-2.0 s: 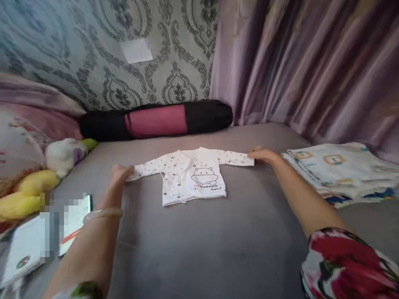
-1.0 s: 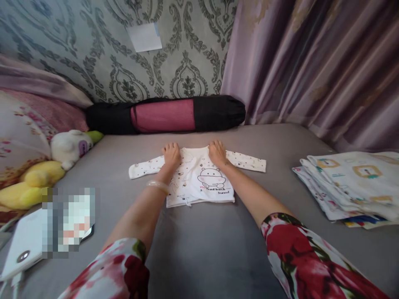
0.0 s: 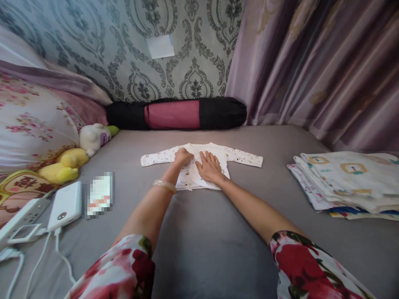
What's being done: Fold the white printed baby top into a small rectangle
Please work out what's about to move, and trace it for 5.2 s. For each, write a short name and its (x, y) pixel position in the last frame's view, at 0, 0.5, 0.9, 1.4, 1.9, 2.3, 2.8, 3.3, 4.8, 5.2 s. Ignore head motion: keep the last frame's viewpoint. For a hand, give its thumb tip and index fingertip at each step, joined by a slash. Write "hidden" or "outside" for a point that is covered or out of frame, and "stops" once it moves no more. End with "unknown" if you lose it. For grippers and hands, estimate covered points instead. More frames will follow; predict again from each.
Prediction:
left hand: (193, 157)/(190, 156) (197, 161)/(198, 156) (203, 174)/(201, 165) (208, 178)/(202, 164) stops
right hand: (197, 162)/(201, 153) (200, 164)/(200, 156) (206, 175)/(207, 164) (213, 173)/(218, 163) (213, 168)/(216, 163) (216, 156)/(219, 149) (206, 151)/(210, 145) (206, 150)/(210, 144) (229, 146)/(230, 141) (251, 152)/(248, 149)

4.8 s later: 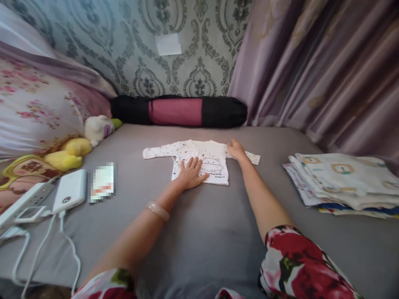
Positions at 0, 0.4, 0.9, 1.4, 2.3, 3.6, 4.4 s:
left hand: (209, 175)/(203, 161) (209, 176)/(203, 164) (212, 156)/(209, 158) (224, 156)/(223, 148) (212, 154)/(213, 146) (194, 160)/(198, 157) (191, 158)/(192, 149)
right hand: (228, 144)/(229, 140) (249, 150)/(247, 148) (257, 158)/(254, 158) (250, 141)/(251, 140) (221, 138)/(221, 138) (224, 143)/(220, 138) (218, 150)/(216, 148)

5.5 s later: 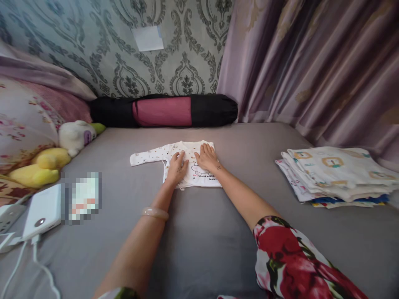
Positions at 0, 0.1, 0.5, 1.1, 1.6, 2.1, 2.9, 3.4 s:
left hand: (187, 161)/(185, 153) (187, 161)/(187, 154) (188, 161)/(188, 156) (188, 161)/(188, 157) (181, 161)/(182, 151) (181, 162)/(180, 150) (179, 160)/(178, 151) (161, 169)/(163, 170)
right hand: (196, 153)/(202, 145) (198, 152)/(205, 145) (206, 151)/(212, 144) (191, 150)/(198, 144) (186, 149)/(190, 143) (184, 152)/(186, 146) (181, 155)/(183, 148) (172, 161)/(170, 161)

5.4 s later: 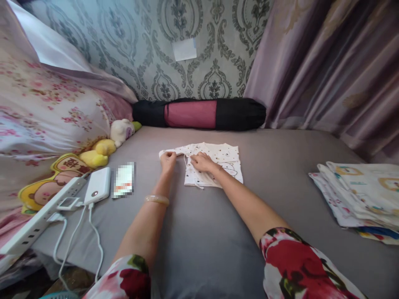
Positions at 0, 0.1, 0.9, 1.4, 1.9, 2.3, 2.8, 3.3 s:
left hand: (174, 154)/(176, 155) (167, 153)/(169, 153) (165, 156)/(160, 156) (165, 155)/(160, 156) unknown
right hand: (192, 161)/(190, 159) (194, 156)/(191, 158) (185, 157)/(184, 158) (210, 147)/(209, 147) (196, 147)/(194, 151) (187, 155)/(190, 148) (184, 154)/(190, 142) (220, 144)/(212, 147)

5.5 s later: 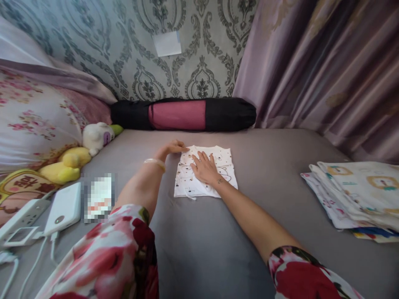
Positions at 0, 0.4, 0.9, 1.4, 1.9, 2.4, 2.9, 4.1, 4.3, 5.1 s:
right hand: (192, 164)/(193, 156) (192, 164)/(192, 156) (192, 164)/(192, 156) (191, 164)/(192, 156) (205, 152)/(210, 146) (207, 157)/(214, 150) (207, 157)/(214, 149) unknown

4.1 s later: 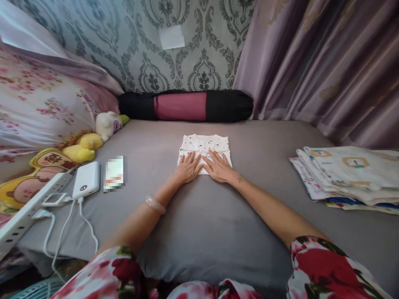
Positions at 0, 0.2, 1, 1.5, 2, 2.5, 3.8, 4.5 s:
white printed baby top: (205, 154) (204, 154) (204, 156) (204, 154) (204, 153) (205, 147) (206, 143) (205, 143)
left hand: (202, 165)/(200, 155) (202, 165)/(200, 155) (182, 175)/(182, 173) (179, 170)/(183, 171) (182, 169)/(182, 167) (180, 149)/(182, 148) (186, 136)/(185, 138) (203, 142)/(203, 138)

